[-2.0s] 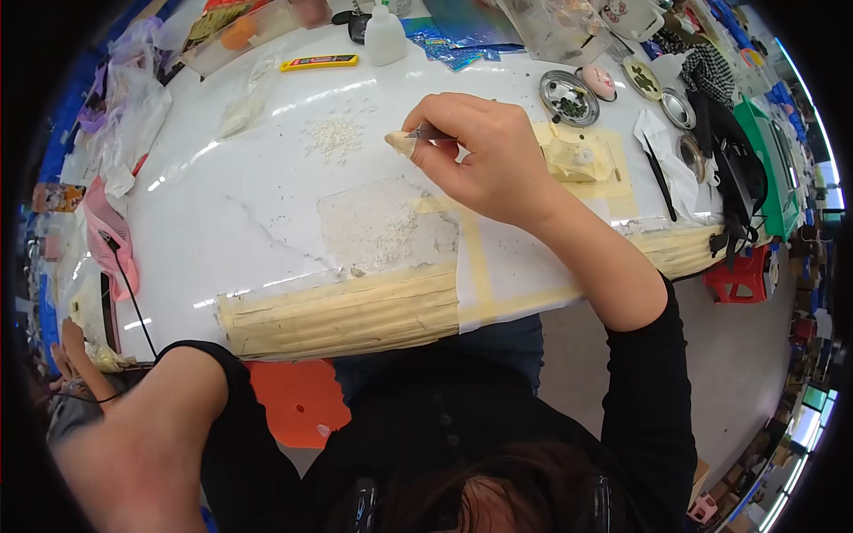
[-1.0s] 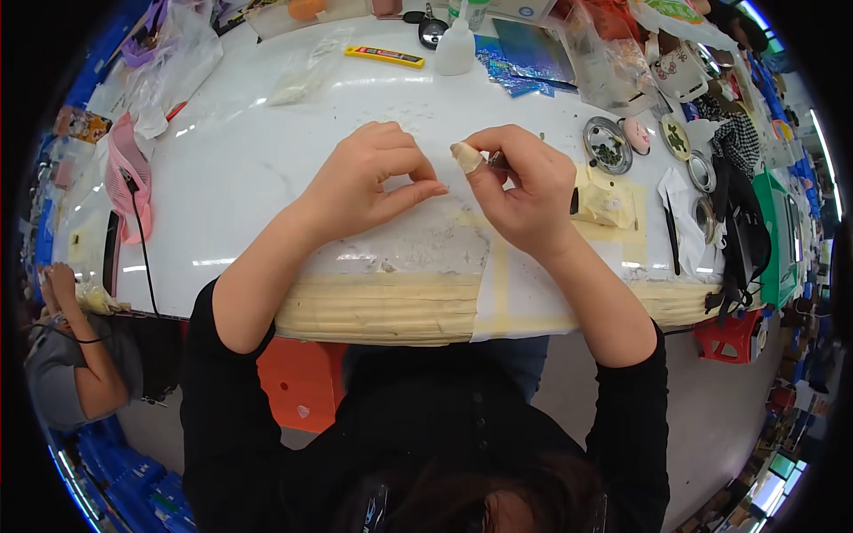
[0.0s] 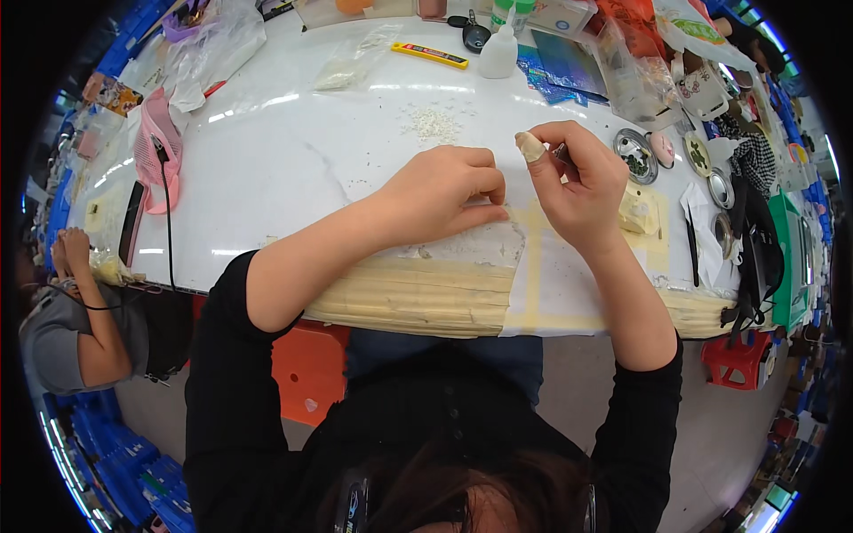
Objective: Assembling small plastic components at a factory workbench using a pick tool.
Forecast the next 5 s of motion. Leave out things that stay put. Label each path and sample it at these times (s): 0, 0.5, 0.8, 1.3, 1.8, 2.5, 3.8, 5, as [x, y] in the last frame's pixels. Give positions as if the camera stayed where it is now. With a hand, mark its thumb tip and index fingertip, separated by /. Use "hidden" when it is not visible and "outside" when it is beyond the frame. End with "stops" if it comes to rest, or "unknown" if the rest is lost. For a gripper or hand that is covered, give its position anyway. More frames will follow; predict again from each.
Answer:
small metal pick tool: [561, 155] [566, 157] [561, 152] [568, 163] [581, 155] [539, 196] [540, 182] [508, 184]
tiny white plastic component: hidden hidden hidden hidden [521, 210] [485, 167] [498, 174] [486, 183]
left hand: [494, 215]/[489, 201] [495, 204]/[485, 196] [487, 189]/[484, 183] [507, 228]/[505, 219] [511, 213]/[505, 206] [468, 174]/[483, 168] [482, 187]/[486, 181] [465, 186]/[475, 180]
right hand: [526, 144]/[534, 142] [528, 150]/[534, 147] [528, 149]/[535, 145] [533, 151]/[538, 147] [534, 144]/[544, 143] [517, 199]/[504, 175] [507, 180]/[506, 171] [497, 193]/[516, 183]

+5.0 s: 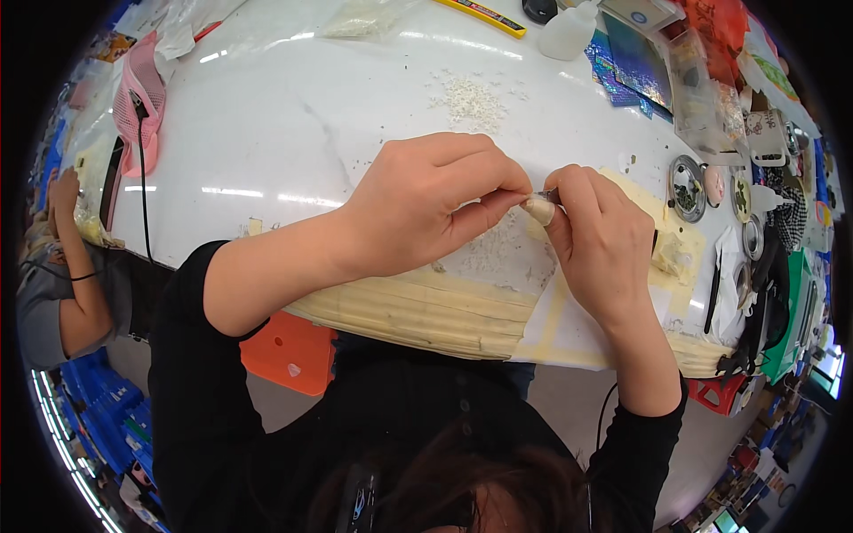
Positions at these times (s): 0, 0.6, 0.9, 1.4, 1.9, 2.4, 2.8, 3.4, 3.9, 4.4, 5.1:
small metal pick tool: [550, 196] [548, 196] [547, 196] [544, 199] [545, 198] [545, 199] [564, 213] [571, 220] [586, 224] [589, 194] [559, 187]
tiny white plastic component: [529, 196] [526, 194] [526, 196] [525, 197] [526, 195] [522, 194] [517, 180] [519, 171] [524, 163] [527, 183] [530, 188]
left hand: [502, 193]/[517, 191] [497, 193]/[515, 188] [494, 193]/[513, 187] [492, 194]/[511, 189] [492, 195]/[509, 189] [499, 198]/[503, 196] [509, 187]/[502, 189] [516, 177]/[504, 186] [514, 169]/[510, 175] [514, 188]/[513, 191] [516, 192]/[513, 195]
right hand: [535, 203]/[561, 198] [539, 206]/[559, 199] [552, 204]/[556, 196] [543, 206]/[556, 203] [553, 205]/[557, 200] [552, 205]/[556, 200] [552, 210]/[539, 176] [558, 212]/[546, 176] [560, 213]/[545, 192] [559, 199]/[562, 179] [553, 193]/[558, 187]

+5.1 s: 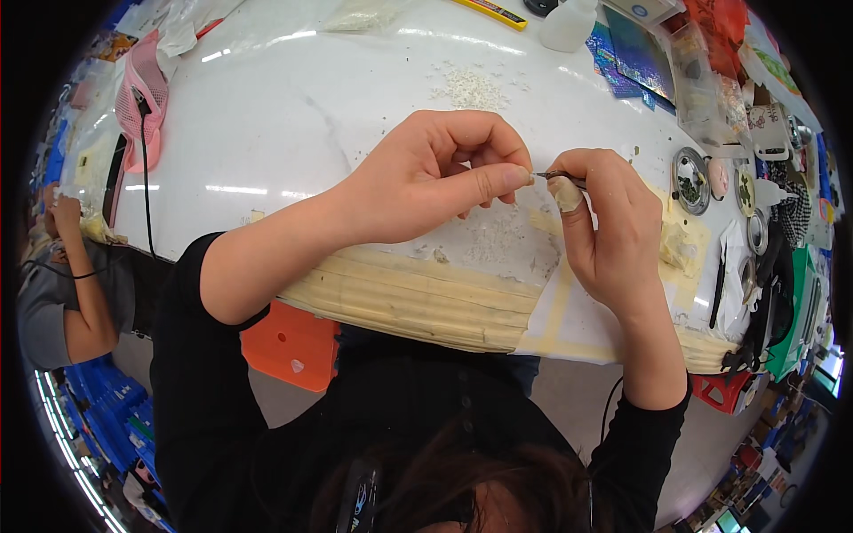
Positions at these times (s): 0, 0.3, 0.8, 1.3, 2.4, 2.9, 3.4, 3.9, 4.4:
small metal pick tool: [562, 176] [568, 170] [559, 188] [554, 188] [550, 223] [592, 206] [599, 192] [584, 210] [568, 221]
left hand: [519, 181]/[516, 184] [522, 185]/[519, 186] [506, 188]/[510, 185] [505, 191]/[521, 186] [494, 191]/[502, 190] [506, 201]/[505, 196] [513, 175]/[508, 176] [522, 182]/[518, 188] [519, 189]/[508, 197]
right hand: [556, 182]/[561, 176] [561, 175]/[566, 169] [534, 196]/[561, 186] [536, 193]/[563, 189] [543, 217]/[543, 195] [557, 212]/[557, 197] [563, 190]/[556, 169] [559, 194]/[546, 170] [564, 206]/[539, 176]

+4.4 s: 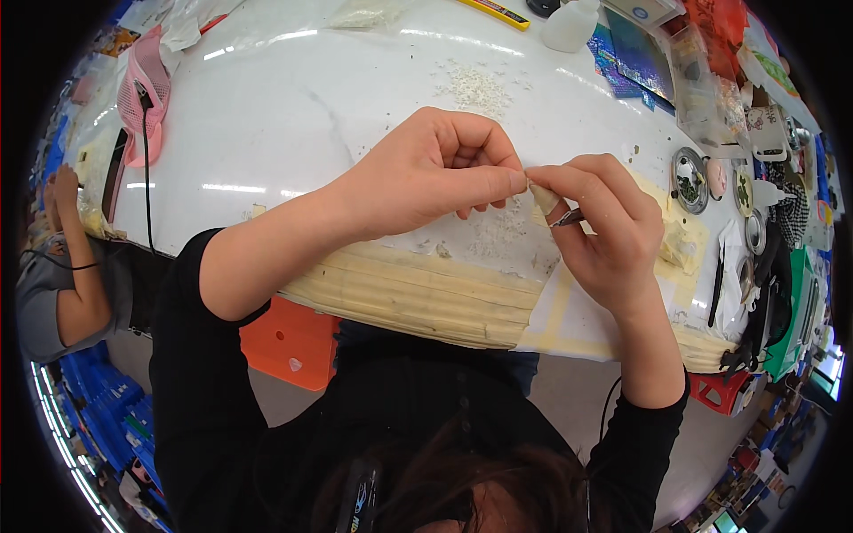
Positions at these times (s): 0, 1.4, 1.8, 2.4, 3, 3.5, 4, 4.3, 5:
small metal pick tool: [569, 217] [587, 211] [582, 207] [569, 206] [553, 191] [554, 193] [555, 198] [553, 202] [555, 193]
tiny white plastic component: [526, 177] [533, 167] [536, 170] [531, 178] [539, 193] stops
left hand: [522, 184]/[510, 193] [524, 178]/[529, 183] [522, 179]/[524, 178] [511, 189]/[518, 181] [504, 188]/[535, 182] [499, 186]/[534, 183] [496, 188]/[530, 188] [495, 187]/[528, 187] [497, 186]/[523, 185]
right hand: [565, 203]/[541, 172] [567, 197]/[545, 164] [562, 194]/[548, 165] [548, 200]/[544, 174] [538, 199]/[557, 194] [537, 201]/[555, 196] [538, 206]/[554, 201] [537, 208]/[556, 205] [529, 203]/[560, 198]

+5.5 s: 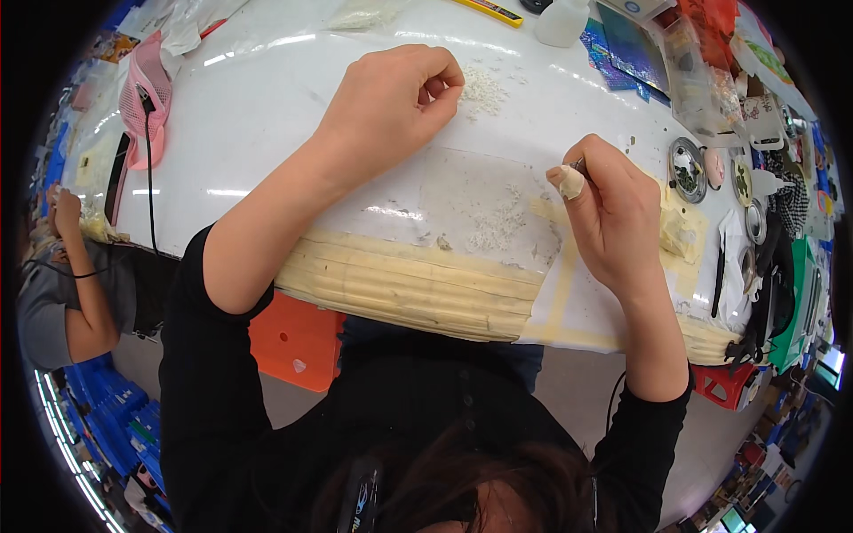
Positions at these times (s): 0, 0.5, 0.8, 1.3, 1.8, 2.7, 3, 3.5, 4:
small metal pick tool: [581, 165] [583, 160] [583, 163] [578, 181] [579, 187] [589, 200] [590, 210] [598, 191] [582, 192]
tiny white plastic component: hidden hidden [520, 162] [529, 160] [532, 163] [537, 170] [535, 172] [537, 158] [537, 166]
left hand: [454, 95]/[452, 90] [499, 190]/[506, 185] [508, 167]/[509, 160] [520, 160]/[517, 163] [522, 160]/[521, 170] [522, 165]/[530, 173] [520, 169]/[528, 171] [516, 160]/[529, 160] [515, 169]/[527, 165]
right hand: [539, 172]/[575, 180] [546, 161]/[575, 175] [542, 170]/[571, 172] [551, 183]/[546, 165] [551, 187]/[547, 169] [567, 190]/[549, 167] [569, 191]/[543, 163] [560, 180]/[552, 160] [554, 188]/[554, 167]

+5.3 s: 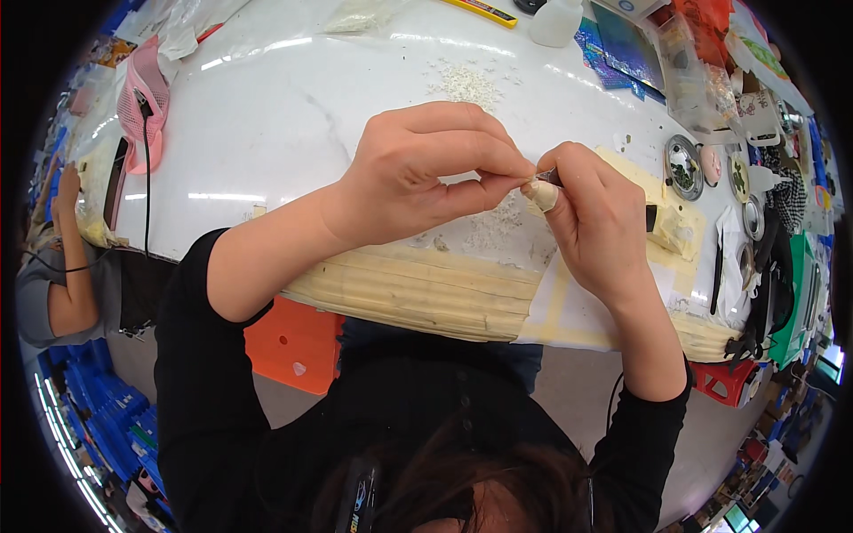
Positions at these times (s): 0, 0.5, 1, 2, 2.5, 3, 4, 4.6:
small metal pick tool: [548, 176] [550, 181] [550, 185] [574, 175] [582, 203] [591, 194] [549, 171] [544, 176]
tiny white plastic component: [533, 177] [536, 181] [533, 180] [528, 165] [529, 160] [535, 164] [531, 170] [526, 175]
left hand: [502, 174]/[529, 167] [503, 177]/[526, 171] [502, 175]/[524, 171] [504, 174]/[514, 165] [516, 163]/[524, 167] [514, 173]/[523, 168] [501, 172]/[516, 169] [499, 173]/[514, 170]
right hand: [527, 186]/[548, 179] [537, 189]/[547, 183] [528, 189]/[552, 185] [548, 180]/[551, 168] [560, 178]/[537, 148] [550, 179]/[551, 167] [524, 184]/[553, 177] [526, 189]/[547, 180]

